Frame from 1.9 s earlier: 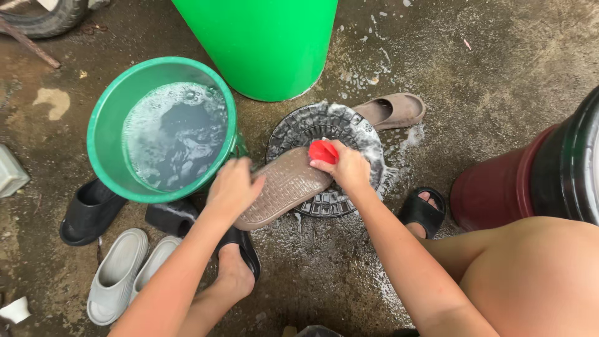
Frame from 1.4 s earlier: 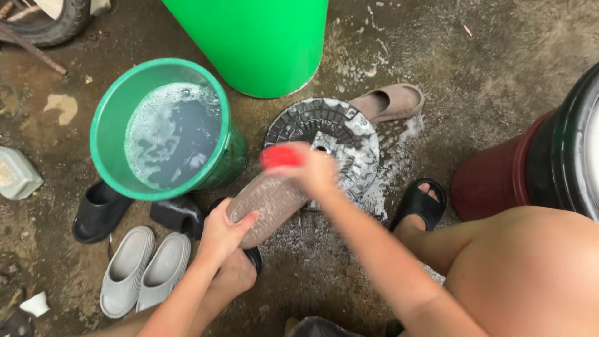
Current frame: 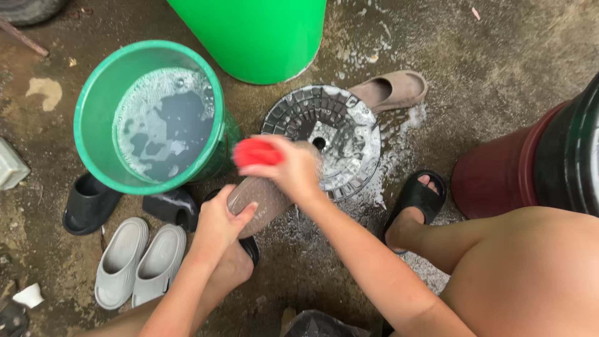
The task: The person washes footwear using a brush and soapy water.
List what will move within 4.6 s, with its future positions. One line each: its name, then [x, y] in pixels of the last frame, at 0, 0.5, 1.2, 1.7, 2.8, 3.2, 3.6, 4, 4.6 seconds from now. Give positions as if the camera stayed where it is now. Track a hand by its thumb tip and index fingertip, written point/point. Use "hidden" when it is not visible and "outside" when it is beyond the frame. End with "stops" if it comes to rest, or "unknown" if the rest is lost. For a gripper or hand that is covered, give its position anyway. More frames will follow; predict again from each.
brown slide sandal: [266, 199] [270, 191] [267, 192] [289, 197] [275, 218] [270, 226] [258, 225] [257, 222] [281, 167]
red scrub brush: [258, 154] [316, 151] [296, 168] [342, 162] [325, 151] [275, 151] [240, 182] [264, 163] [349, 130]
left hand: [253, 207]/[241, 193] [251, 210]/[238, 204] [250, 209]/[247, 203] [304, 194]/[272, 167] [288, 197]/[271, 177] [288, 199]/[267, 171] [274, 196]/[262, 182] [271, 200]/[251, 175] [285, 174]/[249, 144]
right hand: [251, 173]/[262, 144] [296, 162]/[312, 144] [283, 184]/[296, 158] [331, 158]/[346, 146] [292, 159]/[310, 135] [262, 176]/[279, 147] [243, 191]/[253, 160] [257, 183]/[270, 151] [343, 118]/[348, 110]

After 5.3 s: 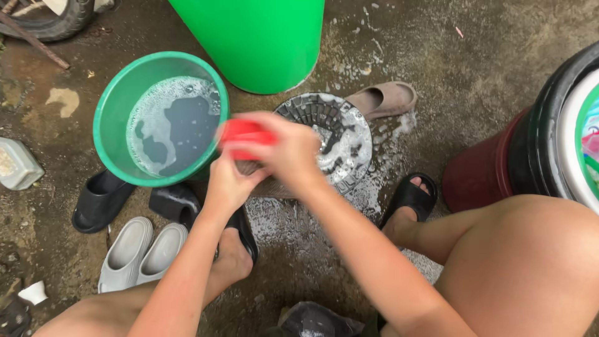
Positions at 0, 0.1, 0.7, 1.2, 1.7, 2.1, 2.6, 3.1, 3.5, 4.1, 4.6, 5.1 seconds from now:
brown slide sandal: [267, 180] [273, 171] [260, 184] [247, 188] [256, 197] [265, 200] [272, 189] [269, 226] [270, 223] [266, 213] [286, 172] [282, 169]
red scrub brush: [245, 139] [311, 148] [228, 142] [280, 158] [323, 169] [334, 161] [306, 135] [251, 159] [256, 162] [292, 145] [336, 117] [326, 148]
left hand: [271, 169]/[247, 145] [265, 172]/[243, 151] [253, 172]/[228, 149] [237, 187]/[216, 176] [238, 203]/[213, 194] [241, 216]/[231, 187] [263, 205]/[242, 161] [290, 169]/[283, 152] [285, 171]/[277, 156] [282, 182]/[270, 160] [277, 167]/[256, 141] [267, 166]/[253, 141]
right hand: [241, 150]/[248, 125] [296, 142]/[307, 128] [240, 150]/[248, 131] [271, 156]/[279, 148] [313, 166]/[327, 160] [321, 162]/[326, 141] [290, 176]/[294, 152] [245, 180]/[257, 137] [265, 176]/[273, 143] [285, 158]/[295, 129] [324, 113]/[334, 90] [296, 144]/[310, 119]

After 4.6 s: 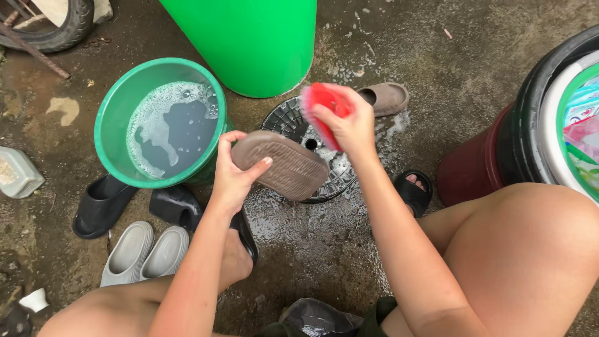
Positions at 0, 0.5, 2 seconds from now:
brown slide sandal: [280, 166] [276, 164] [119, 183]
red scrub brush: [325, 110] [317, 141] [344, 150]
left hand: [270, 162]/[249, 137] [261, 161]/[247, 138] [104, 163]/[91, 155]
right hand: [313, 107]/[322, 86] [288, 138]/[301, 115] [181, 128]/[173, 134]

